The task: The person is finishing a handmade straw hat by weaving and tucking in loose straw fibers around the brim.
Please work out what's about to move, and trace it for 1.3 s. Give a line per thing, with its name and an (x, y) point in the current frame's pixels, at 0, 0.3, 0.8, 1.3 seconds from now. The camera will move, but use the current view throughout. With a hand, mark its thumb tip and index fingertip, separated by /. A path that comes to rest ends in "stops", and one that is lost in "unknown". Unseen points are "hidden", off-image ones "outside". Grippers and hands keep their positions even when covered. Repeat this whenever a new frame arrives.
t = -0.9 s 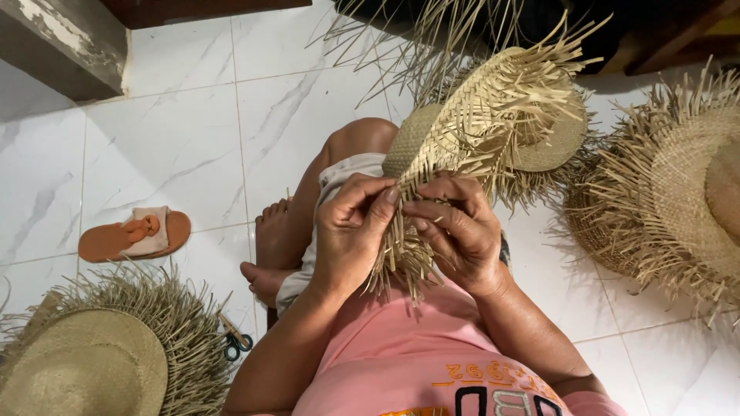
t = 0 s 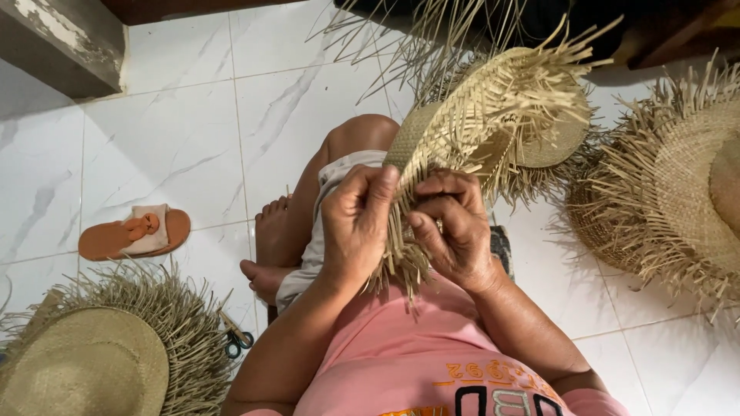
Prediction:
left hand: (388, 174)/(398, 189) (406, 189)/(410, 186) (410, 191)/(417, 182) (415, 191)/(419, 187)
right hand: (413, 215)/(414, 214) (418, 211)/(419, 185) (430, 218)/(419, 202) (427, 216)/(419, 214)

